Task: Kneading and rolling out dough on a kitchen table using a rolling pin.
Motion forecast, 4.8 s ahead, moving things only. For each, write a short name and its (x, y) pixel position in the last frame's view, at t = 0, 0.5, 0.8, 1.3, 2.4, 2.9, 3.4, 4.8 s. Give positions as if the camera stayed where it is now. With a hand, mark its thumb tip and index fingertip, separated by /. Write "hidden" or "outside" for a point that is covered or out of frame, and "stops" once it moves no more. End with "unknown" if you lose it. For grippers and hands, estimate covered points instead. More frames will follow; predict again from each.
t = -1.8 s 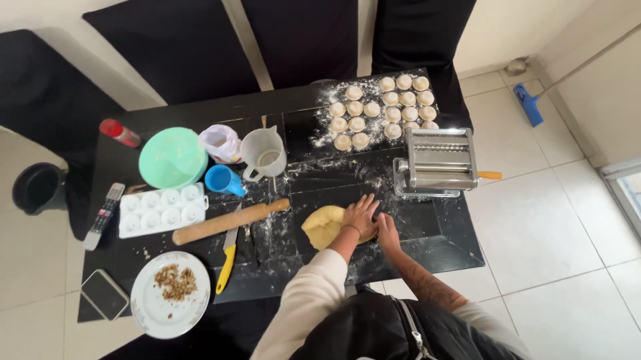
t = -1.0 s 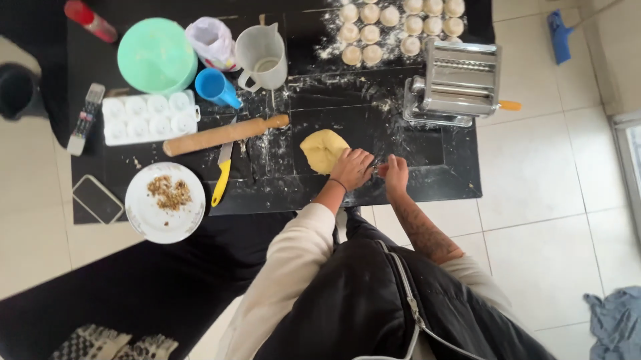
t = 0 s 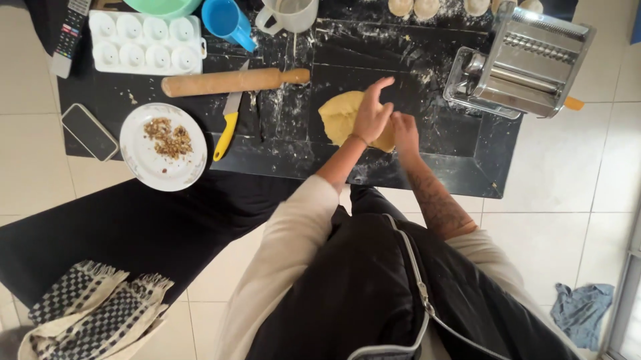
yellow dough lump: (352, 120) (356, 122) (353, 122) (358, 119) (352, 116) (347, 128) (343, 141) (328, 155)
left hand: (390, 106)/(388, 79) (336, 100)/(332, 99) (337, 97)/(333, 97) (330, 103)/(336, 98) (320, 96)/(322, 94) (364, 76)/(347, 51) (360, 99)/(346, 67) (355, 121)/(350, 122)
right hand: (405, 111)/(401, 113) (373, 128)/(370, 134) (367, 130)/(370, 133) (359, 119)/(367, 106) (373, 124)/(391, 106) (375, 107)/(381, 100) (366, 99)/(373, 92) (343, 134)/(350, 116)

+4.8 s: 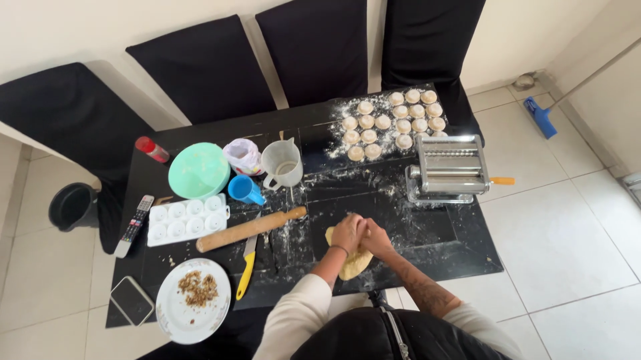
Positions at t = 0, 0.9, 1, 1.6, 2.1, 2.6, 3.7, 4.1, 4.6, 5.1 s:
left hand: (365, 220)/(361, 223) (368, 213)/(354, 190) (369, 217)/(360, 199) (365, 217)/(359, 220) (367, 229)/(357, 209) (367, 217)/(355, 197) (350, 223)/(346, 225) (349, 213)/(340, 201) (355, 213)/(339, 197) (340, 219)/(335, 229)
right hand: (359, 237)/(360, 221) (366, 223)/(367, 215) (365, 227)/(368, 214) (370, 226)/(367, 223) (375, 220)/(374, 214) (365, 226)/(367, 220) (368, 224)/(367, 222) (366, 215)/(366, 212) (354, 240)/(356, 224) (358, 236)/(360, 224)

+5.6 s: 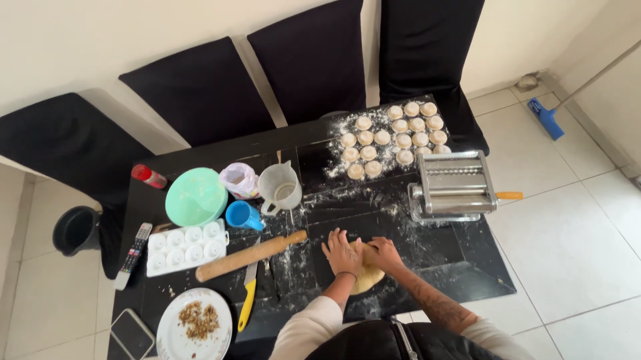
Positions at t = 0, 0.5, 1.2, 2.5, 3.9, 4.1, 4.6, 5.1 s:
yellow dough lump: (365, 272) (358, 266) (362, 264) (353, 261) (343, 262) (337, 263) (340, 260) (346, 254)
left hand: (359, 239)/(343, 230) (349, 222)/(331, 208) (363, 223)/(356, 232) (362, 231)/(356, 239) (364, 226)/(357, 226) (373, 249)/(361, 252) (374, 250)/(369, 235) (375, 234)/(367, 226)
right hand: (368, 251)/(369, 242) (363, 240)/(369, 228) (369, 246)/(368, 242) (358, 248)/(371, 234) (354, 262)/(354, 242) (365, 262)/(369, 240) (384, 241)/(379, 234) (374, 237)/(370, 235)

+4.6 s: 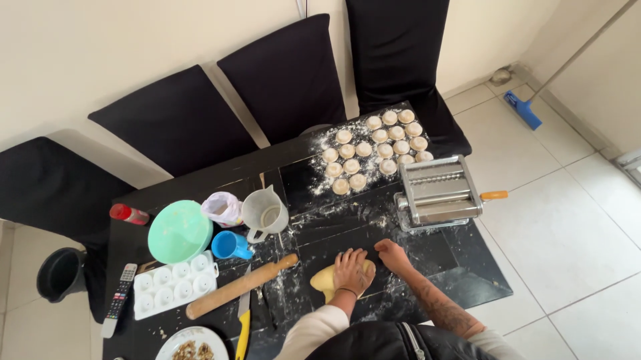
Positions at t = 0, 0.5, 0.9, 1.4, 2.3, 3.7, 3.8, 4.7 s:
yellow dough lump: (339, 279) (344, 270) (352, 266) (359, 272) (364, 298) (370, 290) (367, 284) (367, 281)
left hand: (372, 264)/(365, 249) (371, 247)/(363, 239) (354, 236)/(351, 245) (337, 226)/(341, 234) (371, 262)/(363, 269) (367, 265)/(357, 247) (365, 260)/(356, 239) (363, 246)/(359, 251)
right hand: (382, 252)/(376, 245) (371, 249)/(366, 247) (363, 256)/(361, 245) (356, 268)/(359, 251) (350, 285)/(354, 247) (360, 243)/(363, 236) (361, 241)/(364, 233) (360, 241)/(363, 246)

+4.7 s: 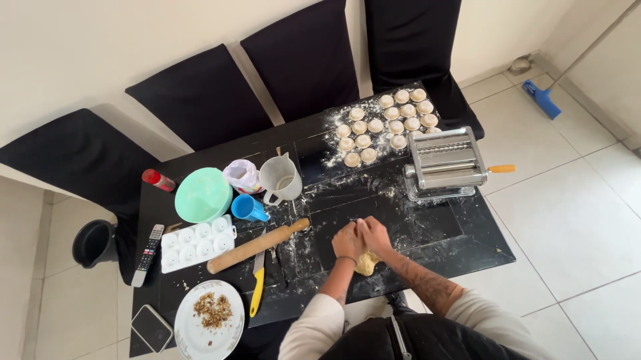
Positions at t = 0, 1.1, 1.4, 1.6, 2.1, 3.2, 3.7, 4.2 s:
yellow dough lump: (365, 259) (360, 265) (363, 262) (363, 269) (361, 275) (359, 260) (368, 286) (369, 284)
left hand: (362, 224)/(358, 230) (359, 237)/(351, 215) (364, 237)/(360, 232) (362, 241)/(362, 250) (359, 252)/(358, 248) (350, 228)/(348, 231) (362, 263)/(360, 264) (356, 264)/(354, 257)
right hand: (359, 220)/(362, 226) (354, 222)/(355, 217) (360, 224)/(361, 225) (362, 227)/(366, 231) (357, 256)/(356, 250) (354, 239)/(357, 239) (362, 270)/(364, 268) (353, 268)/(351, 256)

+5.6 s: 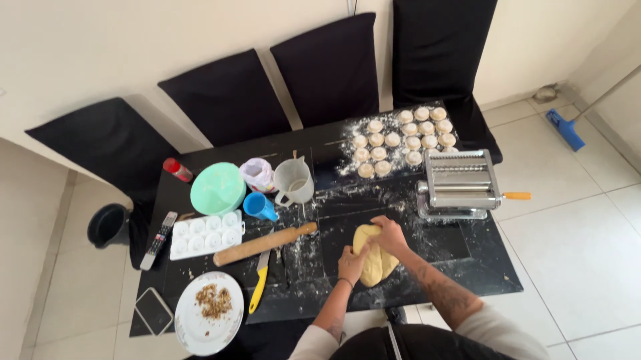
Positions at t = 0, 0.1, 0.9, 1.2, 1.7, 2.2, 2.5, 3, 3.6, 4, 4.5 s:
yellow dough lump: (375, 255) (370, 253) (374, 274) (376, 280) (367, 269) (366, 275) (379, 269) (381, 269) (364, 255) (373, 256) (381, 265)
left hand: (370, 247)/(357, 253) (366, 248)/(350, 242) (352, 242)/(346, 236) (366, 261)/(365, 251) (348, 231)/(348, 223) (350, 233)/(358, 239) (363, 249)/(361, 251) (372, 268)/(369, 254) (348, 230)/(342, 219) (358, 238)/(360, 235) (376, 263)/(371, 253)
right hand: (369, 238)/(373, 220) (368, 242)/(367, 229) (356, 263)/(355, 253) (353, 282)/(352, 264) (342, 252)/(339, 232) (351, 263)/(353, 255) (352, 281)/(349, 264) (355, 284)/(351, 272) (341, 256)/(336, 237) (350, 266)/(348, 255) (357, 281)/(353, 262)

